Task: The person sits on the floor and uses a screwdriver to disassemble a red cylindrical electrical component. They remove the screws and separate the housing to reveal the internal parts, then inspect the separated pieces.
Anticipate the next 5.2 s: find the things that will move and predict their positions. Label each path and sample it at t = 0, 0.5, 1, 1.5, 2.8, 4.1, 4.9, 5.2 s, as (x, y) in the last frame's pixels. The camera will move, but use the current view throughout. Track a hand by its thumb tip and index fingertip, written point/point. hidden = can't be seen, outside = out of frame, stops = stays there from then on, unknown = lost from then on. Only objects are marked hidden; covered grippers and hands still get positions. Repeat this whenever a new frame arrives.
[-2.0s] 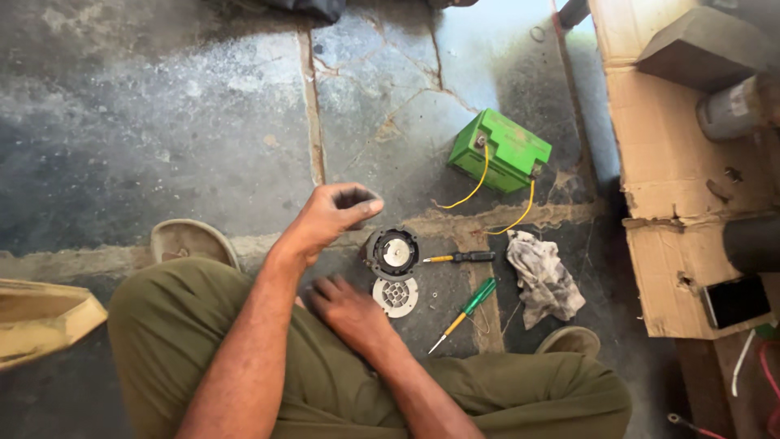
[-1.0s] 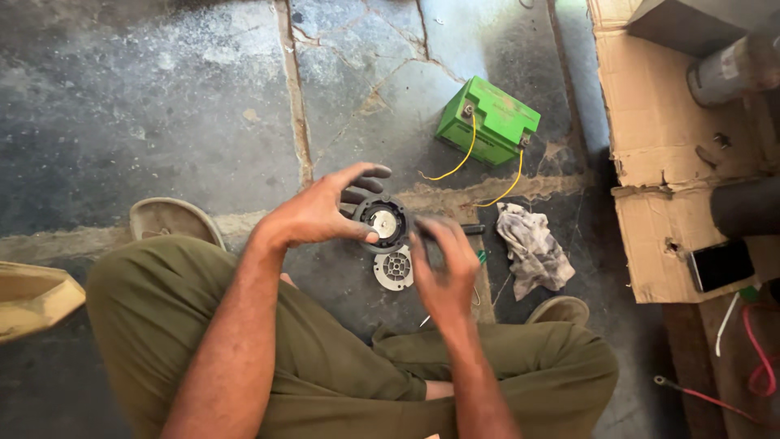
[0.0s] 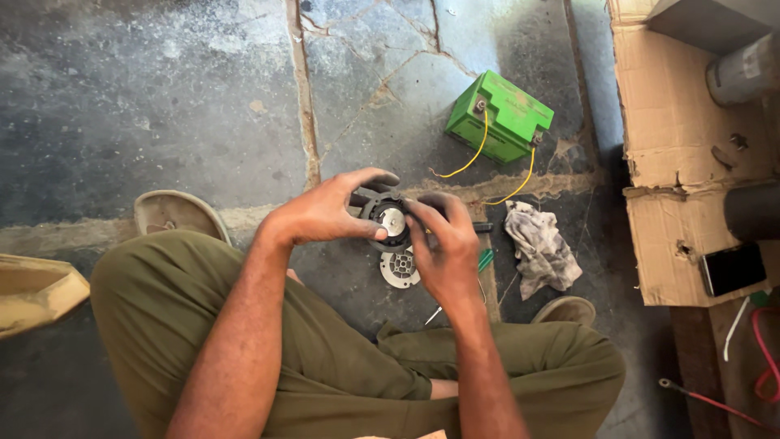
black-handled screwdriver: (475, 227) (475, 227) (475, 227) (473, 236) (453, 282) (446, 252) (487, 274) (452, 258)
left hand: (384, 239)/(393, 182) (383, 240)/(395, 189) (381, 193)/(383, 173) (386, 199)/(379, 180) (376, 207)/(374, 191) (379, 214)/(392, 194) (366, 157)/(370, 161) (344, 140)/(346, 153)
right hand: (413, 221)/(410, 200) (406, 207)/(412, 198) (450, 257)/(456, 249) (439, 259)/(442, 233) (447, 256)/(440, 232) (451, 233)/(424, 221) (454, 250)/(449, 255) (425, 261)/(445, 277)

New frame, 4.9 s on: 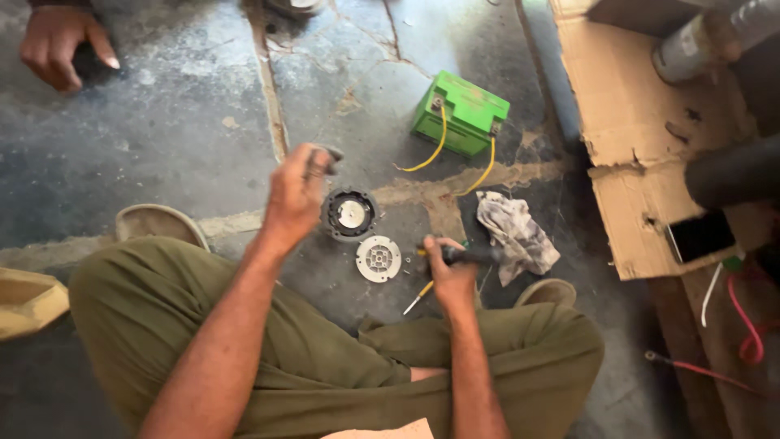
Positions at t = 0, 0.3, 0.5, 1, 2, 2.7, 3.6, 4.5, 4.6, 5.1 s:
black-handled screwdriver: (453, 255) (425, 247) (410, 226) stops
round metal cover plate with grid: (379, 259) (379, 259) (379, 259) (379, 259) (379, 259) (373, 264) (432, 246) (429, 250) stops
small silver rotor disc: (351, 215) (351, 215) (351, 215) (351, 215) (403, 232) (386, 265) hidden (434, 250) stops
left hand: (325, 153)/(332, 158) (302, 139)/(309, 152) (306, 137)/(304, 150) (302, 136)/(308, 140) (320, 155)/(318, 145) (343, 271)/(316, 255) (408, 226)/(431, 223) (410, 227)/(437, 227) stops
right hand: (427, 240)/(424, 246) (403, 255)/(425, 269) (407, 245)/(431, 244) (343, 238)/(347, 193) (396, 247)/(408, 217) (382, 280)/(388, 251) (431, 266)/(445, 233) (427, 265)/(438, 239) (427, 265)/(439, 240) (426, 260)/(444, 243)

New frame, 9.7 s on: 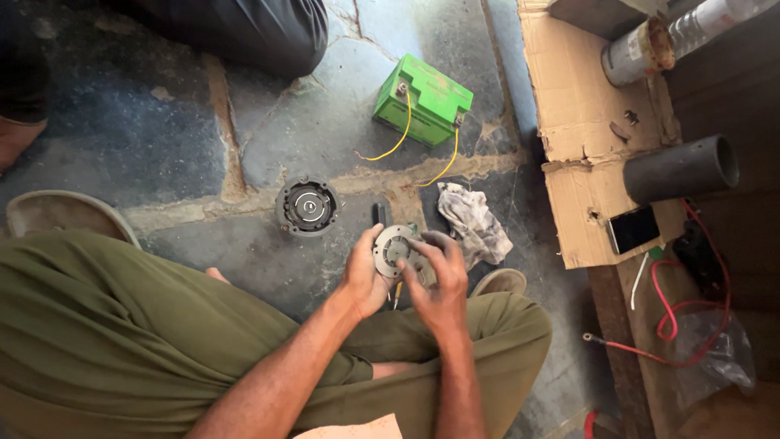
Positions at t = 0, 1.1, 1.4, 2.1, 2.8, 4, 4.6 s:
round metal cover plate with grid: (397, 251) (399, 255) (397, 255) (393, 255) (382, 254) (378, 254) (367, 247)
left hand: (377, 226)/(405, 226) (382, 229)/(408, 234) (379, 229)/(406, 233) (374, 231)/(396, 233) (358, 231)/(385, 234) (347, 227)/(375, 233) (338, 221)/(377, 227)
right hand: (402, 261)/(415, 244) (409, 255)/(419, 244) (395, 269)/(405, 242) (389, 267)/(405, 246) (381, 270)/(397, 244) (380, 267)/(398, 248) (409, 245)/(412, 242)

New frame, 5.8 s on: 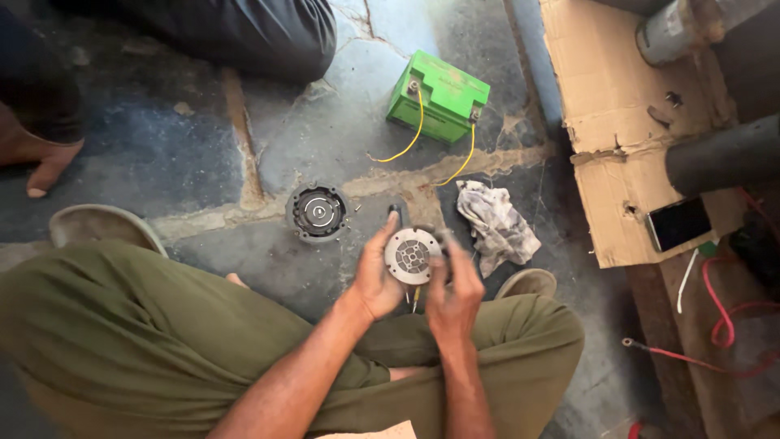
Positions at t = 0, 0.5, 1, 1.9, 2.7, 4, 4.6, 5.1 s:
round metal cover plate with grid: (412, 256) (402, 243) (424, 255) (395, 250) (388, 251) (389, 255) stops
small silver rotor disc: hidden hidden hidden hidden (417, 244) (400, 257) stops
left hand: (387, 213)/(427, 229) (379, 215)/(411, 211) (402, 235)/(437, 229) (380, 221)/(404, 220) (370, 223)/(397, 229) stops
right hand: (442, 255)/(449, 234) (355, 305)/(349, 270) (365, 272)/(372, 248) (418, 254)/(430, 239) (415, 258)/(430, 236) (405, 258)/(417, 243) (397, 279)/(411, 251) (396, 276)/(411, 251)

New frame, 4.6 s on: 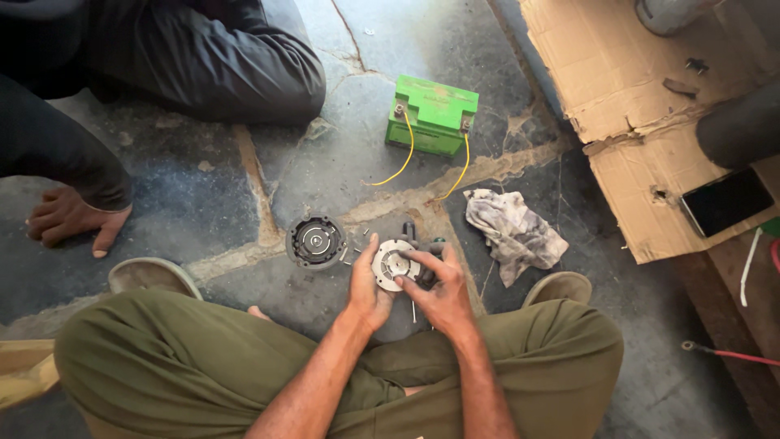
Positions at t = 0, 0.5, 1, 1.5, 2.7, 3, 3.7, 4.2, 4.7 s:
right hand: (398, 281)/(407, 253) (395, 279)/(406, 253) (395, 280)/(407, 253) (394, 279)/(408, 254) (393, 273)/(418, 264) (389, 277)/(409, 256) (397, 267)/(420, 263) (396, 273)/(403, 250) (396, 272)/(408, 249)

